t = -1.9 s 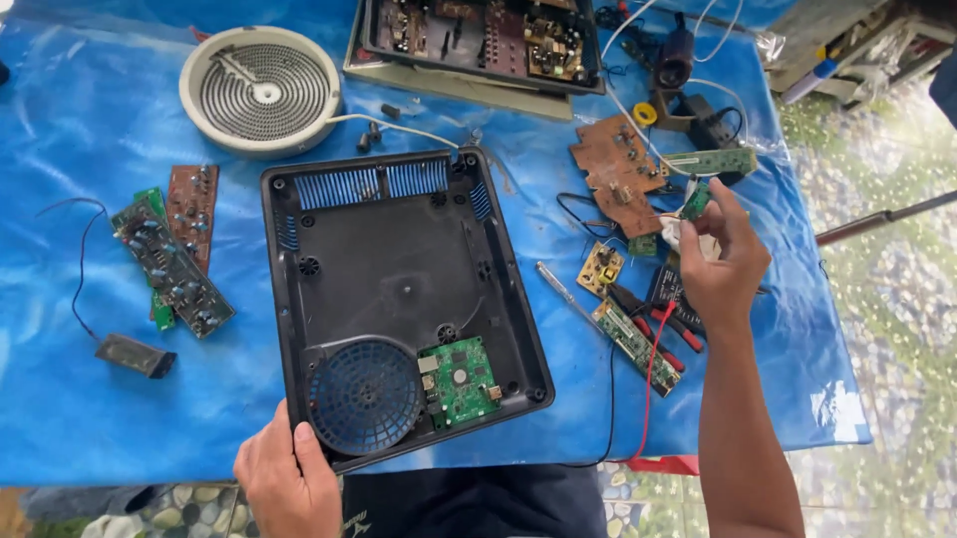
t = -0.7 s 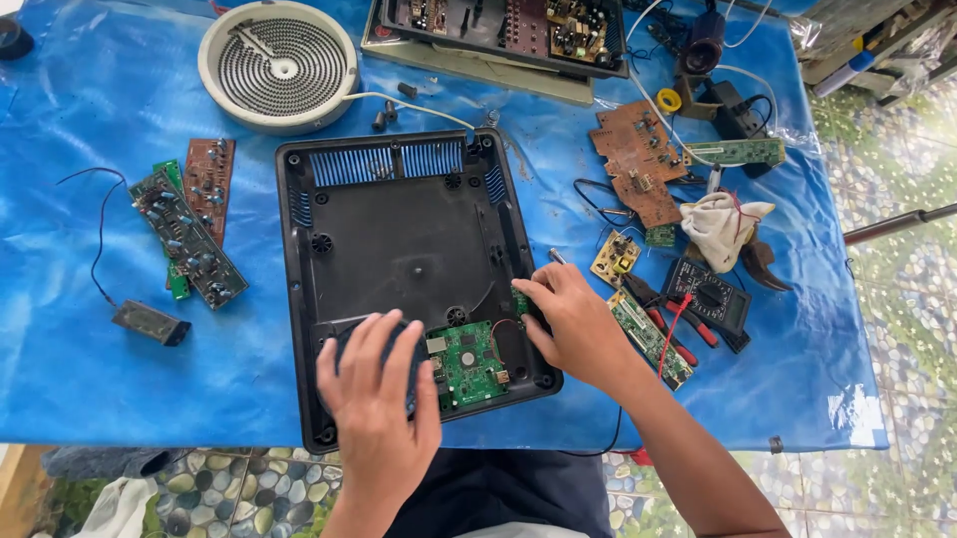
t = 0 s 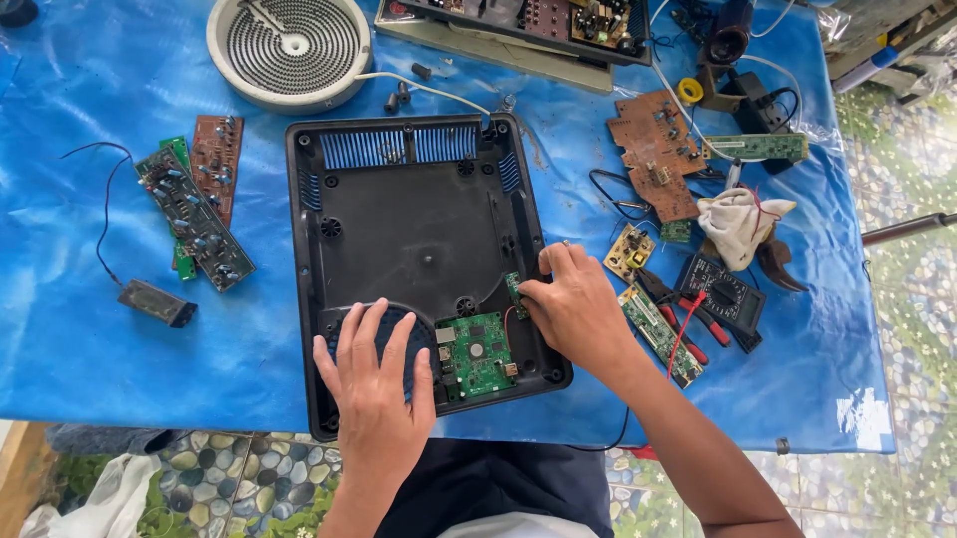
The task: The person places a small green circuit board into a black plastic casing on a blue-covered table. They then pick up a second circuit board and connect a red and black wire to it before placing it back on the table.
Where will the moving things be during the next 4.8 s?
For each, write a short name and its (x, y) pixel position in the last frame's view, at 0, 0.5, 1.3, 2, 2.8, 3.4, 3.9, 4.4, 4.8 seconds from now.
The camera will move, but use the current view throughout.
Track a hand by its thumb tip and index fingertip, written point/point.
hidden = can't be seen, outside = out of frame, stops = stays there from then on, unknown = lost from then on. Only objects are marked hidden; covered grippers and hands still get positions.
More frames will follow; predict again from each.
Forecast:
right hand: (524, 298)/(530, 294) (522, 292)/(528, 292) (525, 318)/(513, 272) (520, 315)/(512, 279) (516, 302)/(519, 299) (522, 319)/(516, 273) (520, 321)/(516, 276) (498, 334)/(492, 328) (514, 311)/(507, 303)

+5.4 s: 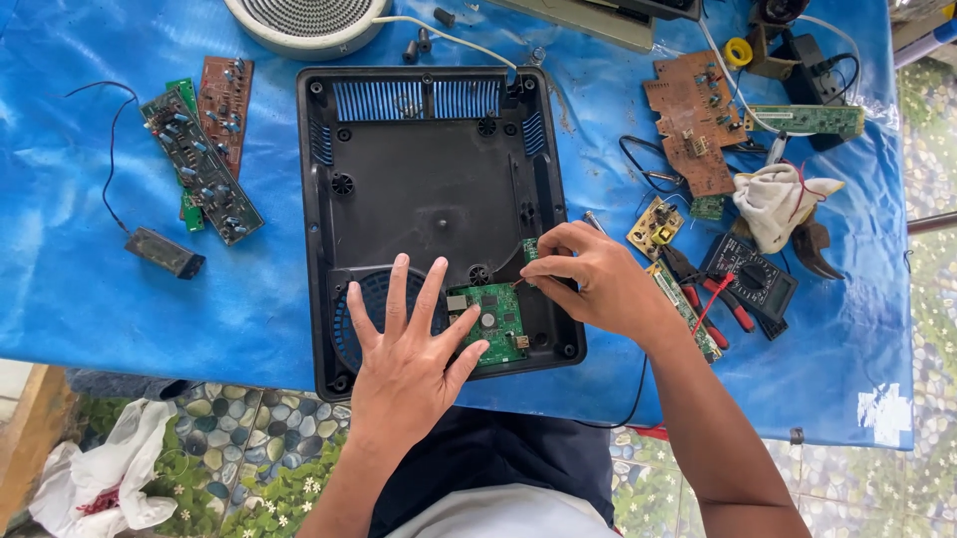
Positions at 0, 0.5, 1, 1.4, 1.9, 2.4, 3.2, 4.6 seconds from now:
right hand: (531, 281)/(522, 273) (531, 270)/(528, 269) (524, 283)/(524, 277) (522, 280)/(520, 277) (517, 278)/(521, 277) (519, 275)/(522, 279) (521, 284)/(513, 280) (514, 285)/(496, 272)

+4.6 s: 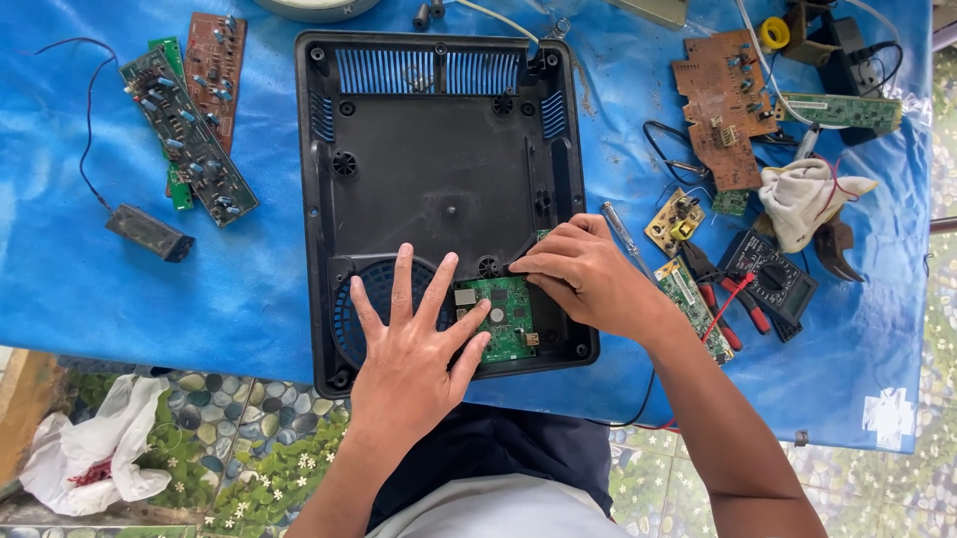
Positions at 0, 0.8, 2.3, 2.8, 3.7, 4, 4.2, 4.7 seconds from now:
long narrow green circuit board with gold corners: (694, 309) hidden (700, 313) (783, 328) (747, 310) (751, 316) stops
left hand: (485, 339)/(489, 305) (485, 338)/(488, 310) (340, 318)/(304, 267) (341, 315)/(303, 268) (343, 311)/(304, 269) (346, 310)/(305, 270) (343, 312)/(305, 269) (461, 375)/(447, 329)
right hand: (529, 280)/(511, 266) (597, 258)/(589, 237) (707, 295)/(707, 289) (839, 297)/(868, 274) (823, 304)/(825, 299) (829, 317)/(835, 313) (834, 317)/(839, 306) (851, 299)/(854, 279)

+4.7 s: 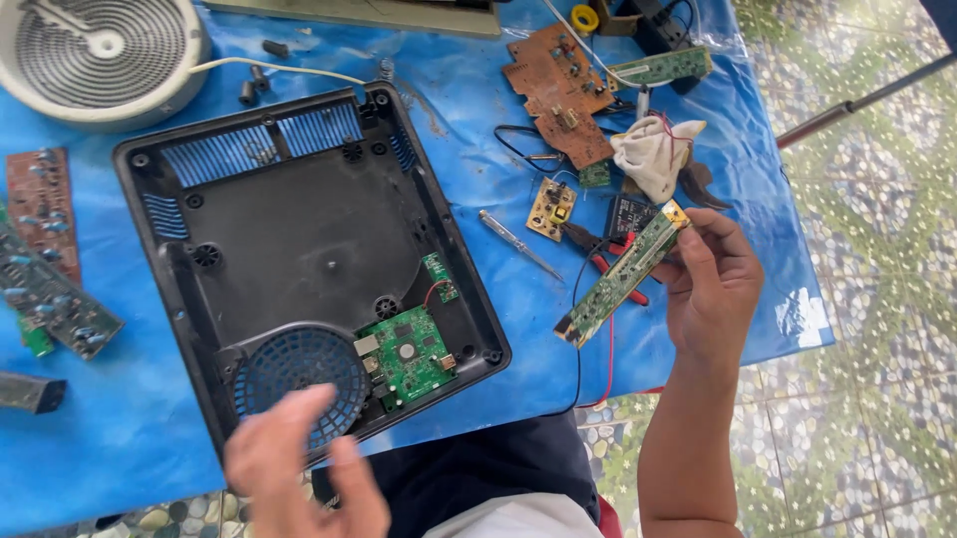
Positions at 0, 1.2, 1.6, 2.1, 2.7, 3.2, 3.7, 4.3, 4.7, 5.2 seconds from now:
long narrow green circuit board with gold corners: (622, 275) (482, 465) (476, 448) (480, 455) (467, 431) (466, 428) (472, 410) (470, 406) (472, 407) (481, 418)
left hand: (340, 435)/(324, 393) (487, 454)/(453, 503) (473, 437)/(493, 462) (478, 439)/(490, 467) (466, 419)/(483, 452) (468, 423)/(475, 452) (478, 421)/(461, 431) (474, 419)/(462, 418) (475, 419)/(460, 422) (483, 423)/(463, 425)
right hand: (689, 235)/(688, 216) (483, 391)/(458, 373) (499, 384)/(475, 373) (514, 391)/(502, 387) (493, 368)/(493, 356) (494, 382)/(485, 373) (494, 380)/(491, 366) (496, 371)/(489, 354) (491, 377)/(485, 371) (497, 375)/(499, 391)

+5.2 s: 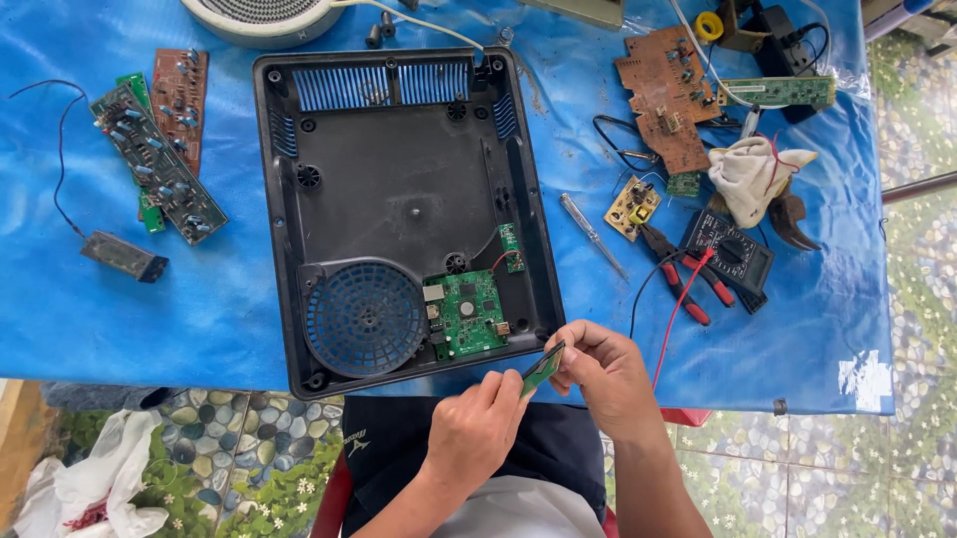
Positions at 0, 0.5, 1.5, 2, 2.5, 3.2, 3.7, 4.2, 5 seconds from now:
long narrow green circuit board with gold corners: (531, 383) (527, 388) (523, 400) (528, 442) (518, 433) (507, 424) (516, 413) (556, 405) (567, 400)
left hand: (530, 389)/(510, 386) (526, 396)/(525, 422) (524, 396)/(547, 393) (521, 436)/(514, 496) (468, 448)/(470, 465) (517, 407)/(525, 435) (528, 397)/(532, 438) (564, 393)/(567, 423) (561, 405)/(543, 425)
right hand: (558, 345)/(556, 361) (565, 351)/(565, 367) (561, 354)/(548, 349) (593, 410)/(587, 408) (763, 358)/(757, 349) (787, 409)/(790, 401) (744, 403)/(748, 386) (601, 382)/(592, 366) (618, 374)/(607, 360)

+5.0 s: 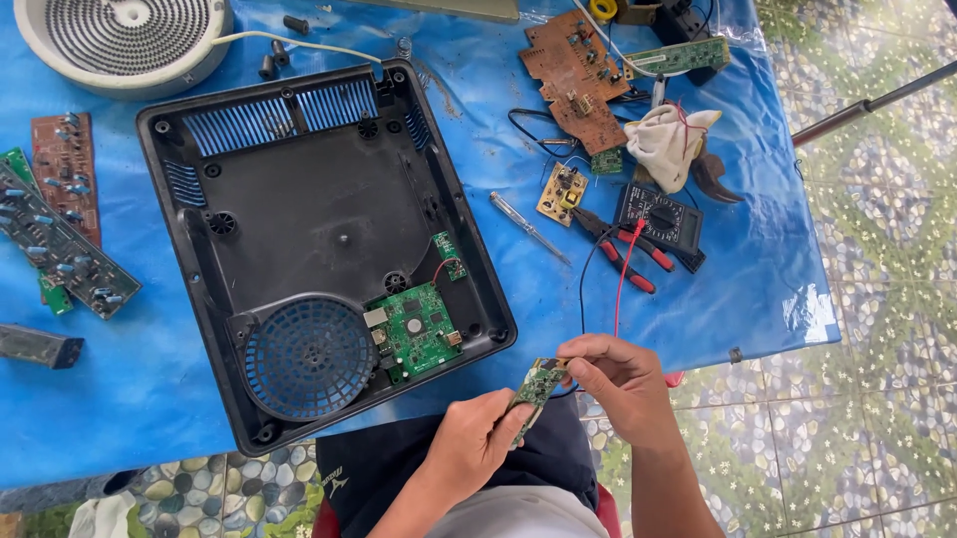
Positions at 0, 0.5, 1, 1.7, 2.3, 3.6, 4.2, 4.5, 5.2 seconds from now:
long narrow green circuit board with gold corners: (529, 400) (521, 392) (519, 388) (519, 408) (511, 407) (521, 402) (512, 388) stops
left hand: (524, 407)/(512, 429) (513, 390)/(515, 426) (509, 389)/(507, 423) (518, 390)/(543, 416) (508, 387)/(514, 432) (516, 394)/(525, 426) (506, 399)/(490, 423) stops
right hand: (572, 365)/(560, 354) (562, 363)/(547, 353) (560, 361)/(549, 348) (568, 358)/(563, 356) (553, 361)/(546, 341) (564, 353)/(560, 360) (539, 358)/(534, 341) (542, 359)/(543, 351) (541, 362)/(546, 358)

